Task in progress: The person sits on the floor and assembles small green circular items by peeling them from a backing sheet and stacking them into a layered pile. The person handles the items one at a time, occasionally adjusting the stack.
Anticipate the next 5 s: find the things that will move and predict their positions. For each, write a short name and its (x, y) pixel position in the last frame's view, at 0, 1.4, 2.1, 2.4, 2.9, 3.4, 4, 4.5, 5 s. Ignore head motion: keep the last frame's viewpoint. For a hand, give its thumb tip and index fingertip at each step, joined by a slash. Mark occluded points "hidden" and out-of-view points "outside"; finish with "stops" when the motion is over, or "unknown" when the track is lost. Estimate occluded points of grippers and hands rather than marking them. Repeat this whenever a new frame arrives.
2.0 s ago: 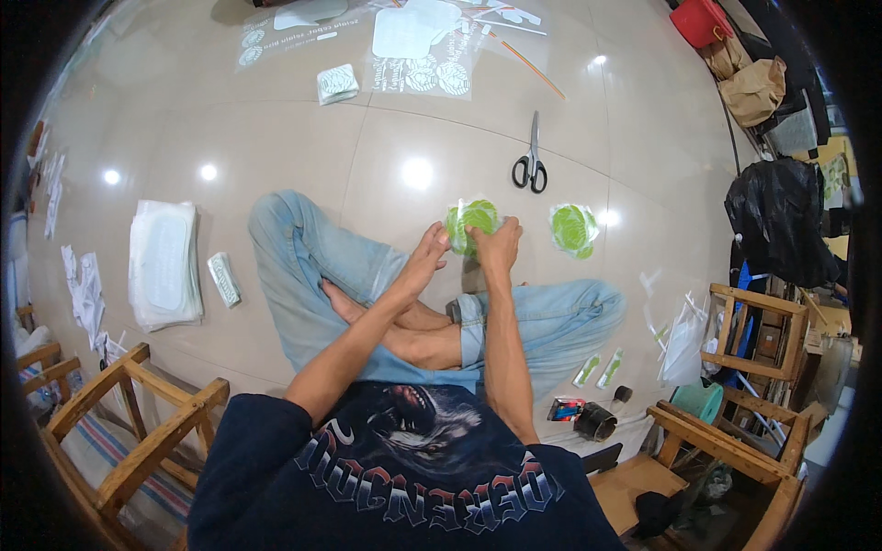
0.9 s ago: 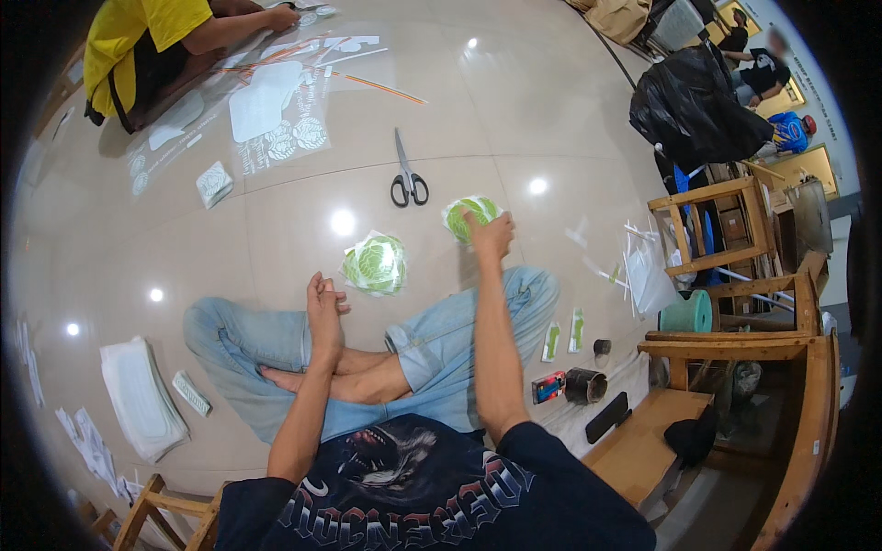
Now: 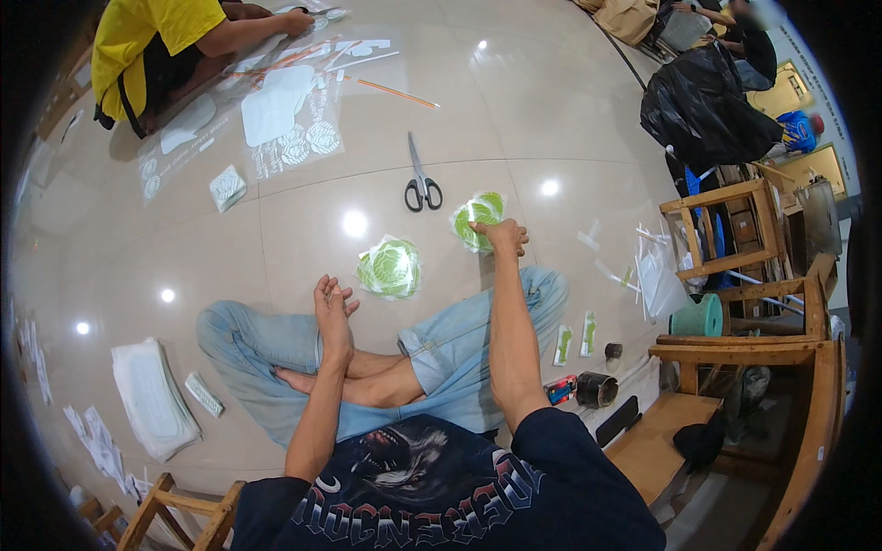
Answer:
stack of green round stickers: (480, 220) (338, 294) (344, 310) (351, 334) (342, 300) (362, 309) (377, 311) (393, 299) (386, 294)
green round sticker: hidden hidden hidden hidden hidden hidden (423, 297) (464, 263) (464, 263)
left hand: (336, 287)/(329, 277) (315, 300)/(329, 282) (285, 362)/(285, 237) (365, 388)/(314, 270) (342, 295)/(337, 259) (355, 307)/(372, 285) (376, 302)/(385, 284) (395, 301)/(389, 280) (393, 296)/(387, 275)
right hand: (471, 228)/(511, 228) (346, 310)/(367, 245) (371, 291)/(360, 263) (365, 289)/(345, 285) (362, 285)/(364, 270) (397, 277)/(401, 275) (437, 294)/(436, 290) (477, 256)/(493, 244) (432, 276)/(431, 293)

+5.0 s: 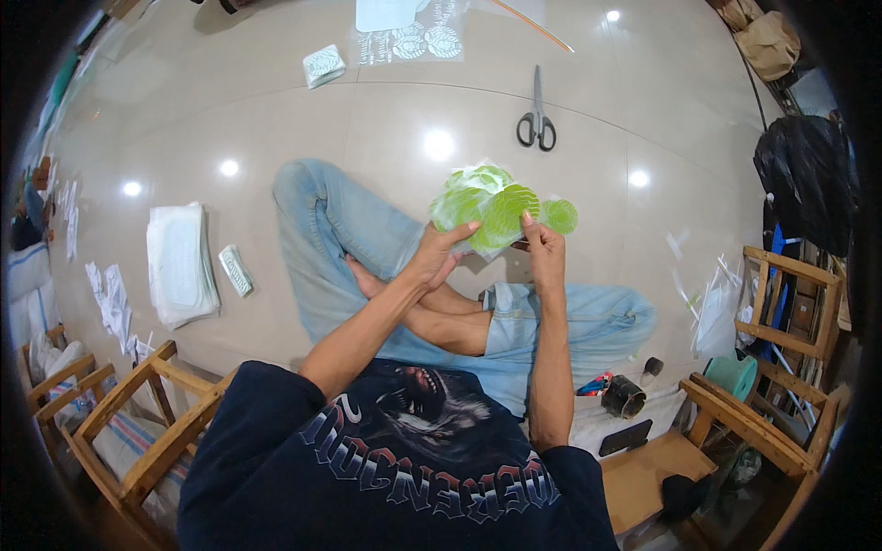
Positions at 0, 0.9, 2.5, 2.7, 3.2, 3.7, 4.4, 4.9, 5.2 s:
green round sticker: (511, 211) (561, 205) (563, 213) (563, 213) (563, 213) hidden hidden hidden hidden
green round sticker: hidden hidden hidden (509, 222) (530, 215) (564, 214) (564, 214) hidden hidden
green round sticker: hidden hidden hidden hidden hidden hidden (526, 220) (563, 216) (563, 216)
right hand: (523, 218)/(515, 234) (580, 210)/(569, 213) (538, 214)/(540, 219) (518, 223)/(514, 231) (552, 215)/(542, 215) (509, 226)/(517, 216) (543, 219)/(541, 212) (511, 222)/(515, 224) (520, 219)/(517, 213)

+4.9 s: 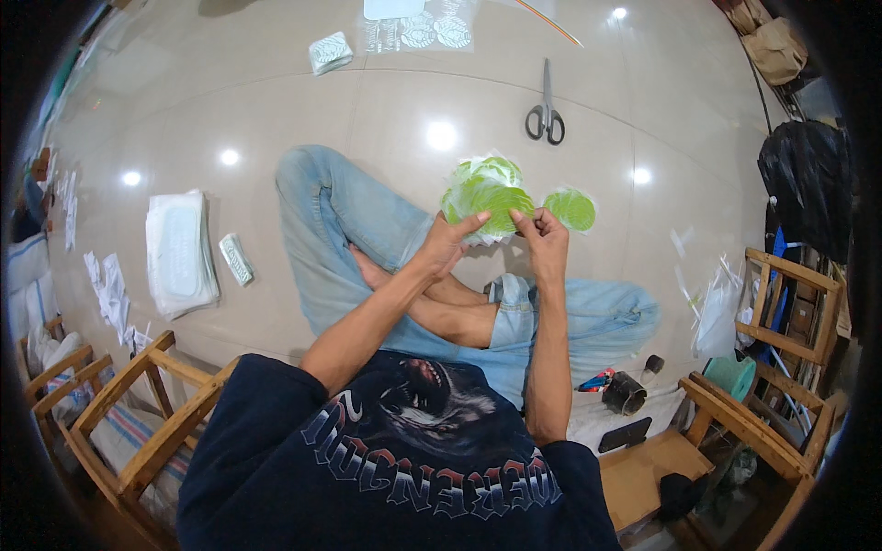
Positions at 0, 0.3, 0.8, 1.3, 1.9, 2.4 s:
green round sticker: hidden (521, 207) (521, 210) (513, 215) (557, 208) (571, 209)
right hand: (519, 215)/(522, 217) (528, 212)/(524, 206) (531, 211)/(537, 202) (524, 214)/(528, 205) (571, 205)/(562, 202) (542, 211)/(551, 203)

